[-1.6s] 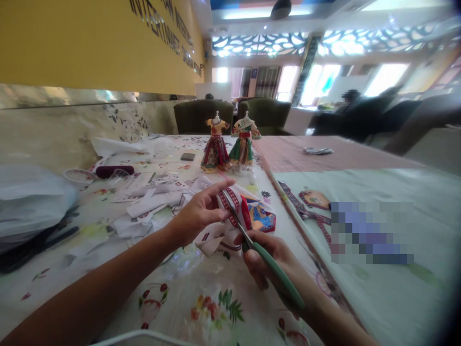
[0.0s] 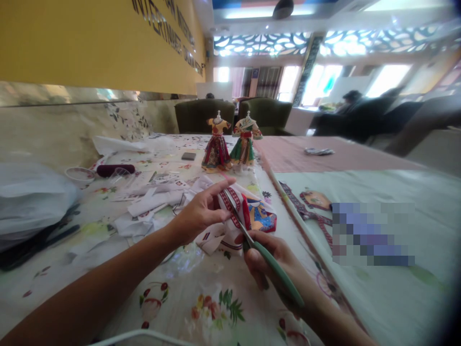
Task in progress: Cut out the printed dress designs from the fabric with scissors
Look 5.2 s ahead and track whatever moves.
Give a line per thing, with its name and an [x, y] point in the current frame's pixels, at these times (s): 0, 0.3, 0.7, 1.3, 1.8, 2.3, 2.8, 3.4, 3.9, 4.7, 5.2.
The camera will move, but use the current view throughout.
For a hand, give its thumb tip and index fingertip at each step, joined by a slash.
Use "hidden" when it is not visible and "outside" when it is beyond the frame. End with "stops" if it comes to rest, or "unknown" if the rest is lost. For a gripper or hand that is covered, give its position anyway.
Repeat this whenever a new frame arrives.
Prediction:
green-handled scissors: [261, 251] [261, 251] [261, 251] [261, 251] [260, 250] [261, 251] [261, 251] [261, 251] [261, 251] [257, 252] [255, 243]
left hand: [235, 215]/[236, 181] [235, 215]/[235, 181] [235, 216]/[236, 180] [234, 212]/[234, 181] [236, 216]/[235, 181] [236, 215]/[236, 180] [234, 213]/[234, 180] [235, 216]/[236, 180] [233, 213]/[235, 180] [231, 215]/[231, 184] [212, 204]/[213, 197]
right hand: [243, 248]/[238, 249] [243, 248]/[237, 249] [243, 249]/[238, 251] [242, 248]/[238, 250] [243, 249]/[237, 248] [242, 249]/[240, 253] [242, 249]/[236, 247] [242, 249]/[237, 250] [242, 248]/[239, 252] [234, 247]/[235, 245] [250, 250]/[250, 238]

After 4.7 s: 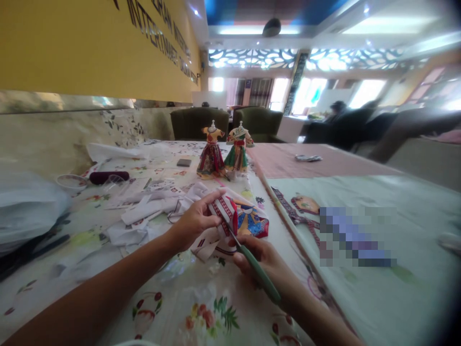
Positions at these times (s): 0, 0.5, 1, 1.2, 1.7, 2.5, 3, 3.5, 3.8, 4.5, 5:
small cut strip of patterned trim: hidden hidden hidden hidden hidden [224, 160] [225, 144] [226, 141] [226, 141] [223, 138] [222, 138]
left hand: [225, 222]/[225, 191] [207, 211]/[208, 203] [216, 185]/[219, 183] [228, 179]/[226, 176] [233, 179]/[230, 176] [227, 160]/[224, 161] [226, 147]/[227, 147] [231, 148]/[230, 147] stops
right hand: [228, 253]/[229, 251] [243, 256]/[244, 244] [250, 260]/[248, 250] [253, 261]/[247, 249] [256, 263]/[246, 251] [257, 262]/[245, 250] stops

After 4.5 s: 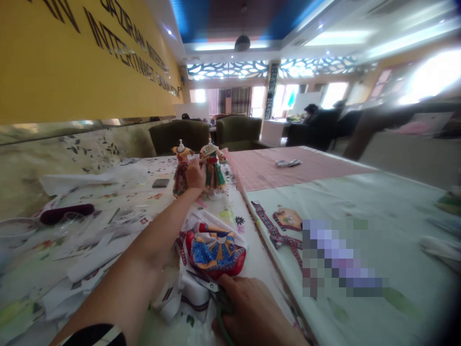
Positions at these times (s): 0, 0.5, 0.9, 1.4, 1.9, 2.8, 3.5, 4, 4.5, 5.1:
green-handled scissors: [220, 299] [220, 299] [220, 300] [220, 299] [220, 299] [220, 300] [227, 298] [231, 290] [242, 290] [242, 290]
small cut strip of patterned trim: [194, 158] [194, 158] [194, 158] [194, 158] [195, 161] [194, 166] [195, 166] hidden hidden [202, 192]
left hand: [202, 164]/[204, 164] [203, 166]/[204, 165] [203, 165]/[204, 164] [203, 165]/[203, 163] [205, 168]/[206, 166] [195, 169]/[198, 167] [196, 170]/[199, 168] [204, 189]/[199, 187] [203, 190]/[200, 190] [206, 192]/[203, 195]
right hand: [231, 316]/[218, 295] [231, 316]/[218, 295] [231, 317]/[217, 295] [230, 317]/[218, 297] [230, 317]/[218, 297] [227, 318]/[221, 300] [237, 308]/[224, 289] [241, 296]/[228, 278] [229, 229]/[226, 227] [217, 204]/[218, 202]

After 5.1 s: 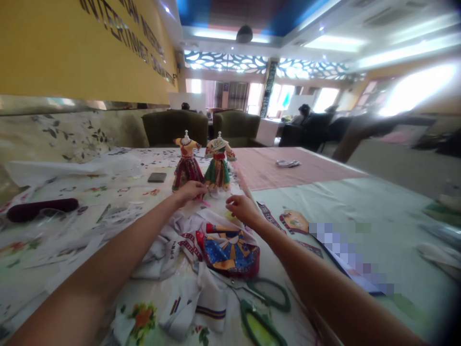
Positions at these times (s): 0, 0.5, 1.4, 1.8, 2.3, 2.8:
small cut strip of patterned trim: [206, 190] [211, 194] [215, 189] [210, 201] [217, 176] [213, 161]
left hand: [212, 190]/[208, 193] [211, 185]/[210, 183] [213, 188]/[211, 180] [216, 195]/[215, 185] [209, 179]/[206, 178] [211, 163]/[209, 164]
right hand: [223, 204]/[224, 202] [209, 202]/[209, 206] [212, 196]/[216, 196] [218, 194]/[212, 195] [225, 172]/[223, 175] unknown

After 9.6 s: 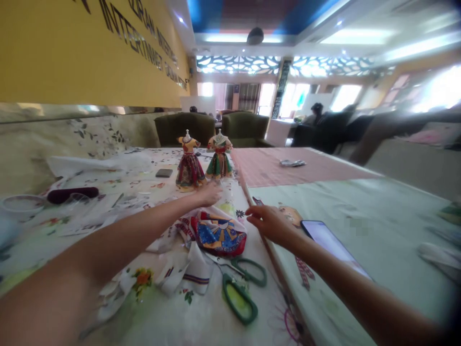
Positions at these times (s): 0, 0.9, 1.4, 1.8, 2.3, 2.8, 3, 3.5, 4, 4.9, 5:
green-handled scissors: [236, 281] [265, 280] [245, 229] [246, 235] [238, 247] [253, 238] [246, 248] [249, 250] [233, 259] [200, 308] [199, 309]
white fabric with printed red and blue dress: [211, 239] [211, 239] [211, 239] [208, 241] [206, 242] [206, 241] [205, 243] [199, 258] [200, 255] stops
left hand: [227, 194]/[226, 189] [127, 250]/[141, 237] [157, 248]/[165, 238] [184, 275]/[183, 263] [169, 270]/[169, 266] [163, 265]/[163, 253] [161, 275]/[160, 273] outside [174, 259]/[171, 261] [161, 255]/[153, 257] [161, 254]/[153, 257]
right hand: [250, 218]/[244, 217] [268, 297]/[254, 272] [239, 230]/[236, 221] [237, 244]/[232, 231] [218, 257]/[225, 240] [236, 240]/[242, 231] [227, 250]/[233, 239] [239, 262]/[245, 249] [215, 271]/[219, 258] [165, 333]/[186, 325] [162, 337]/[187, 330]

